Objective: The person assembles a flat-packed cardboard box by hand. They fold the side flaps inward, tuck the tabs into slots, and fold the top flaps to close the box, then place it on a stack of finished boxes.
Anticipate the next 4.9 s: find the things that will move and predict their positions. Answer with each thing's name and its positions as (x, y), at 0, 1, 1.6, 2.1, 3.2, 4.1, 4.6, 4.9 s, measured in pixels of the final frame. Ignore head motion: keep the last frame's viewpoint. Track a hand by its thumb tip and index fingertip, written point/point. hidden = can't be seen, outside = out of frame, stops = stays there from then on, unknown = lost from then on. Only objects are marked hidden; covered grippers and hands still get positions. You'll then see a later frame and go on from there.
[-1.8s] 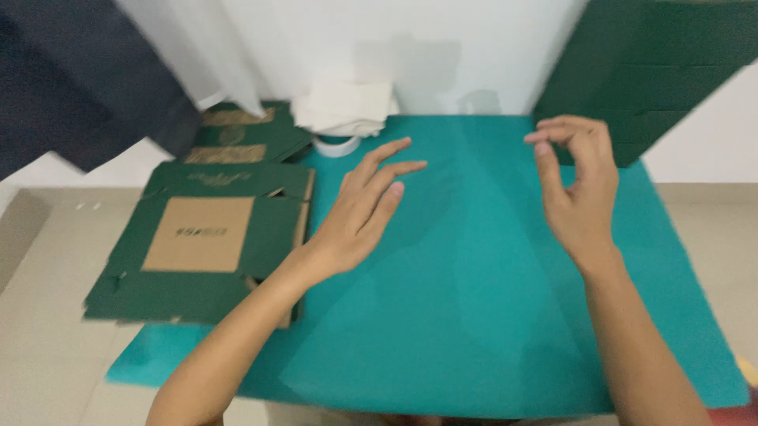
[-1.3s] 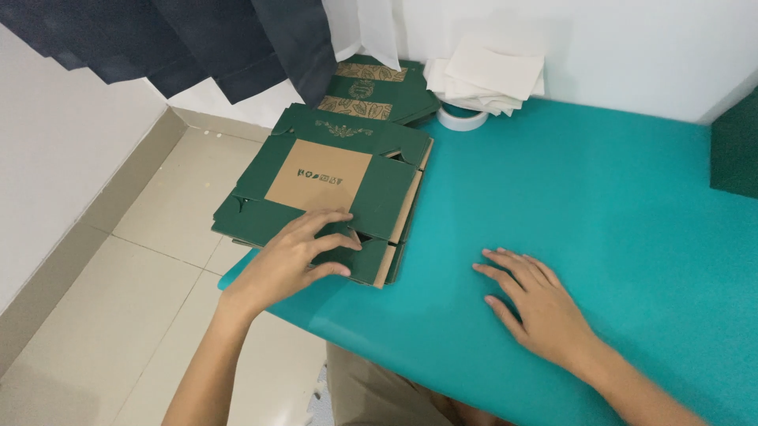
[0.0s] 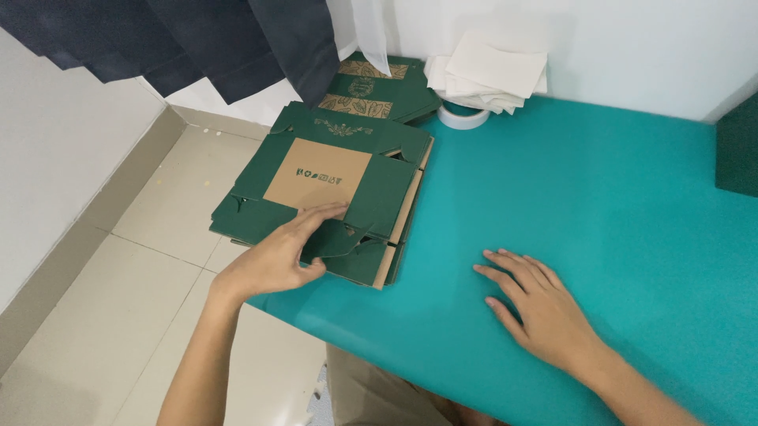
green and brown flat cardboard box blank: (320, 175) (323, 171) (408, 176) (545, 222) (541, 259) (548, 232) (545, 224) (544, 221)
left hand: (321, 261)/(347, 208) (280, 218)/(327, 199) (288, 237)/(339, 204) (452, 322)/(428, 291) outside/(513, 404) (501, 293)/(500, 279) (499, 310)/(502, 280) (518, 313)/(511, 279)
right hand: (487, 302)/(475, 268) (490, 299)/(478, 267) (497, 295)/(490, 260) (658, 232)/(680, 185) (603, 310)/(607, 264) (580, 322)/(563, 300) (567, 319)/(560, 283) (534, 324)/(556, 255)

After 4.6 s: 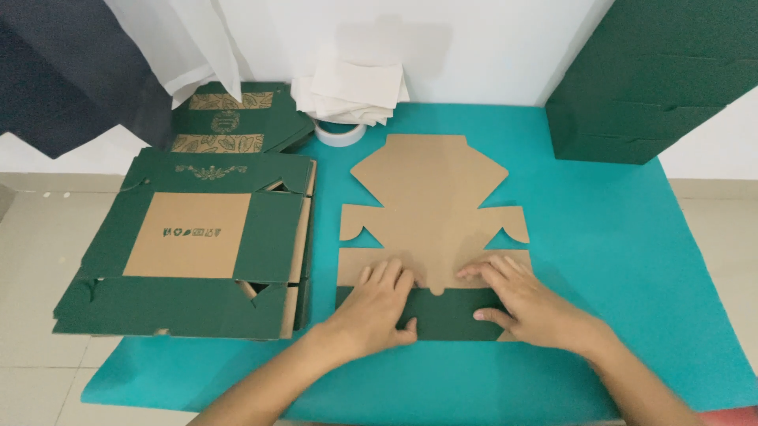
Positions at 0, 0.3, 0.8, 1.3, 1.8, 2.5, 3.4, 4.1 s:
green and brown flat cardboard box blank: (432, 231) (430, 229) (433, 231) (437, 244) (448, 258) (441, 244) (444, 264) (433, 273)
left hand: (414, 322)/(410, 291) (431, 320)/(417, 288) (422, 341)/(428, 288) (421, 354)/(427, 312) (410, 272)/(425, 259) (429, 266)/(417, 224) (422, 255)/(436, 232) (449, 270)/(442, 224)
right hand: (472, 314)/(459, 281) (445, 328)/(448, 258) (455, 345)/(447, 279) (484, 332)/(453, 304) (495, 284)/(499, 288) (468, 249)/(461, 215) (450, 288)/(462, 250) (510, 266)/(500, 251)

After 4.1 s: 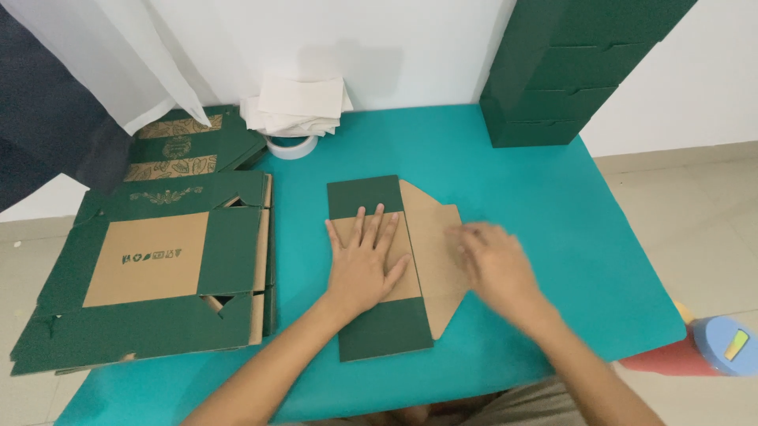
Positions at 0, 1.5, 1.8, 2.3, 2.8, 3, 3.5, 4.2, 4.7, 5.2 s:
green and brown flat cardboard box blank: (393, 263) (392, 263) (393, 263) (392, 261) (391, 261) (390, 261) (390, 262) (405, 250) (401, 250) (401, 244)
left hand: (408, 258)/(398, 217) (412, 261)/(396, 216) (412, 261)/(396, 216) (413, 258)/(396, 211) (413, 259)/(395, 211) (412, 258)/(395, 212) (429, 261)/(393, 215) (334, 237)/(314, 190) (353, 252)/(361, 218) (437, 301)/(437, 257)
right hand: (463, 248)/(454, 236) (475, 261)/(444, 243) (472, 269)/(444, 252) (457, 296)/(444, 262) (461, 315)/(449, 278) (458, 316)/(450, 282) (453, 268)/(464, 271) (500, 231)/(495, 217) (490, 241)/(485, 232) (478, 332)/(467, 244)

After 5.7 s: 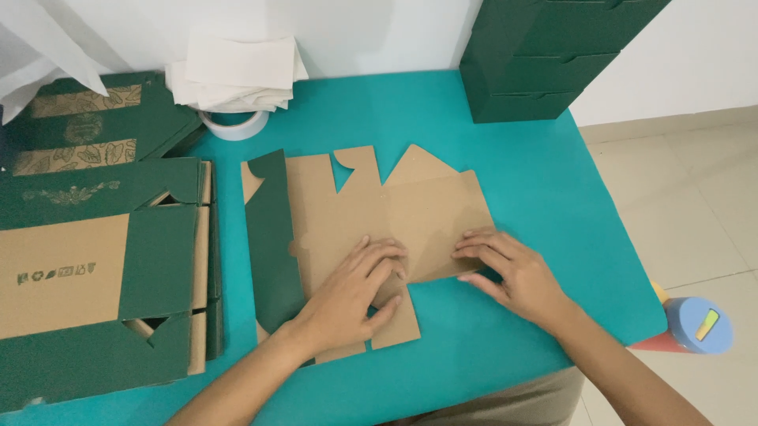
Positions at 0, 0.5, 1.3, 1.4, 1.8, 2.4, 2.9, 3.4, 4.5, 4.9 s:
left hand: (401, 303)/(406, 276) (400, 302)/(416, 275) (403, 299)/(421, 273) (402, 299)/(421, 272) (403, 297)/(421, 271) (393, 293)/(407, 272) (384, 287)/(391, 263) (374, 321)/(377, 268) (368, 276)/(371, 251) (353, 278)/(370, 250)
right hand: (456, 277)/(457, 255) (444, 257)/(469, 248) (464, 304)/(462, 266) (461, 300)/(462, 264) (460, 294)/(454, 266) (435, 312)/(430, 271) (432, 315)/(417, 281) (437, 314)/(423, 303) (409, 310)/(394, 284) (400, 319)/(384, 288)

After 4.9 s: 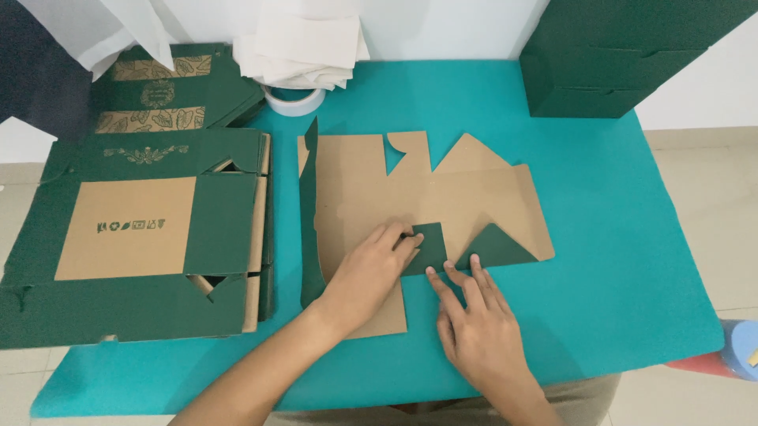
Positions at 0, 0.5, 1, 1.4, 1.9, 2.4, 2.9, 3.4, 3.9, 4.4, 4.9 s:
green and brown flat cardboard box blank: (415, 220) (416, 220) (417, 222) (429, 232) (448, 241) stops
left hand: (400, 261)/(418, 235) (398, 262)/(419, 234) (395, 265)/(418, 237) (339, 300)/(339, 275) (394, 363)/(381, 300) (382, 295)/(347, 255) (378, 289)/(373, 262) (445, 338)/(428, 291) (431, 341)/(408, 291) (404, 345)/(385, 292) (318, 328)/(318, 296)
right hand: (444, 305)/(430, 274) (438, 308)/(416, 273) (432, 290)/(425, 258) (490, 283)/(487, 265) (523, 300)/(532, 278) (460, 330)/(444, 297) (459, 330)/(441, 293) (456, 330)/(439, 294) (443, 330)/(432, 295) (431, 330)/(426, 294) (415, 329)/(413, 295)

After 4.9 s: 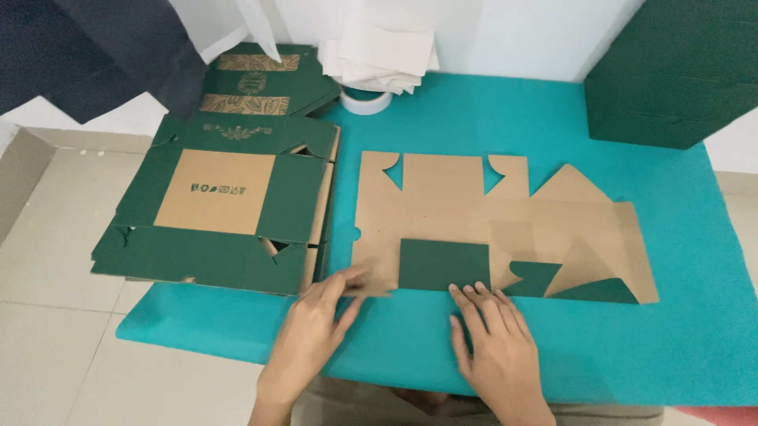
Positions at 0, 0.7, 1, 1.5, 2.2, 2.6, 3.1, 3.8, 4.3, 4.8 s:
green and brown flat cardboard box blank: (495, 237) (494, 230) (494, 229) (495, 229) (494, 229) (502, 229) (513, 229) (488, 223) (483, 219) (471, 221)
left hand: (362, 301)/(366, 271) (369, 282)/(378, 263) (425, 329)/(394, 276) (404, 316)/(381, 276) (404, 305)/(362, 271) (370, 294)/(320, 248) (398, 257)/(384, 201) (421, 147)/(404, 103) (468, 361)/(466, 356) (375, 324)/(382, 318)
right hand: (451, 319)/(452, 288) (461, 318)/(453, 289) (461, 317)/(452, 289) (462, 317)/(454, 288) (459, 315)/(452, 287) (591, 306)/(596, 284) (592, 304)/(641, 274) (432, 381)/(445, 339) (539, 127)/(525, 99) (575, 146)/(556, 142)

